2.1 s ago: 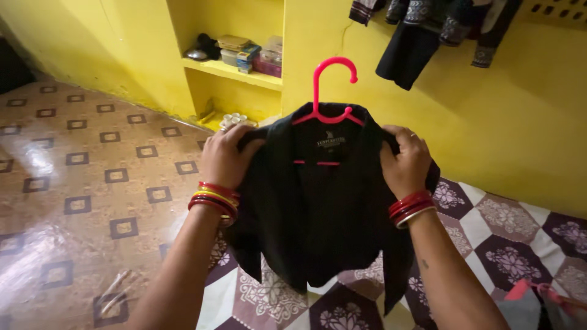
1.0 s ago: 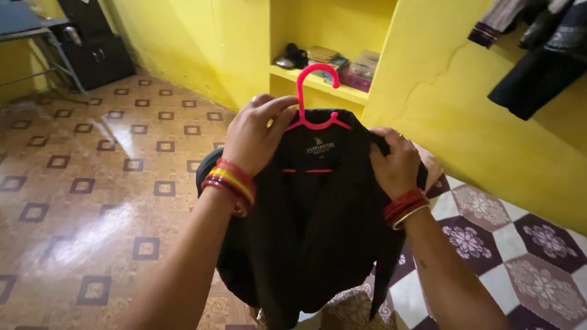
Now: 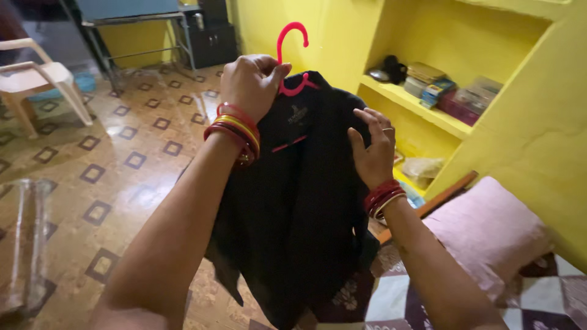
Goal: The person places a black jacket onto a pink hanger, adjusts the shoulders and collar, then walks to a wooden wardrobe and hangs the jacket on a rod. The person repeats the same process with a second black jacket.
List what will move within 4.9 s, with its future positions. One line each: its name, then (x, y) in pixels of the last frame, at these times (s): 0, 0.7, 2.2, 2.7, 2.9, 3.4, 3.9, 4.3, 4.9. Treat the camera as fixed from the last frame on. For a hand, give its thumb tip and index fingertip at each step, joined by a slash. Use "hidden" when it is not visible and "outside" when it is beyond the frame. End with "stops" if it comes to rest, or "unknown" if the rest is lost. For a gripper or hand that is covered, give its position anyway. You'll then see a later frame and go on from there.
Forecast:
black jacket: (293, 192) (177, 148) (145, 75) (97, 62) (74, 65) outside outside outside outside
pink plastic hanger: (290, 89) (180, 56) (118, 4) outside outside outside outside outside outside
left hand: (288, 64)/(282, 68) (176, 34)/(173, 37) (95, 11)/(73, 1) (18, 13)/outside outside outside outside outside outside
right hand: (351, 129)/(358, 110) (241, 104)/(242, 87) outside unknown

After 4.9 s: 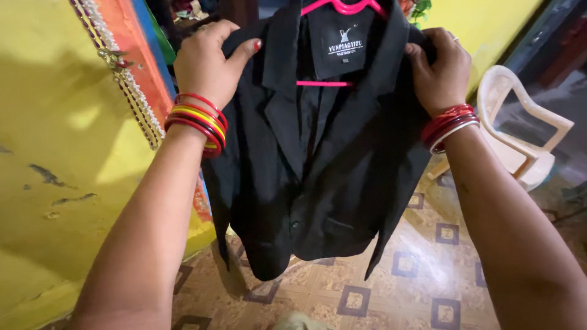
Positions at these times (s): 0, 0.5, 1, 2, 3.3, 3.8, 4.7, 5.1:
black jacket: (312, 142) (298, 136) (313, 77) (268, 20) outside outside outside outside
pink plastic hanger: (339, 16) (320, 5) outside outside outside outside outside outside
left hand: (259, 43)/(236, 35) (246, 35)/(223, 25) (268, 3)/outside outside outside outside outside outside
right hand: (411, 50)/(425, 39) (396, 40)/(410, 30) (374, 3)/outside outside outside outside outside outside

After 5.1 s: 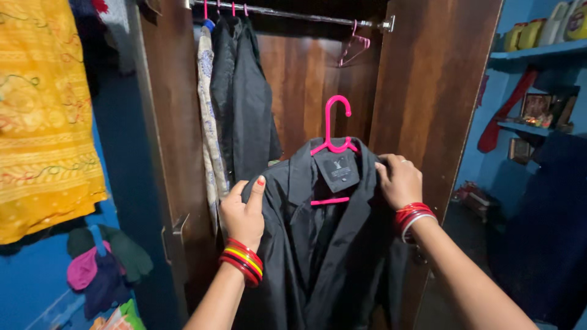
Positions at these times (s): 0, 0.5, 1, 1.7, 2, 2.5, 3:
black jacket: (321, 243) (300, 191) (289, 168) (298, 144) (301, 128) (295, 109) (281, 100)
pink plastic hanger: (333, 148) (307, 121) (306, 103) (299, 84) (295, 72) (290, 42) (271, 22)
left hand: (260, 179)/(258, 190) (258, 139)/(255, 147) (263, 117)/(257, 123) (279, 101)/(267, 99) (276, 81)/(267, 82) (272, 44)/(260, 43) (256, 18)/(249, 18)
right hand: (377, 164)/(381, 158) (307, 160)/(312, 150) (304, 139)/(302, 137) (298, 115)/(298, 112) (297, 102)/(297, 99) (299, 74)/(297, 64) (295, 61)/(292, 51)

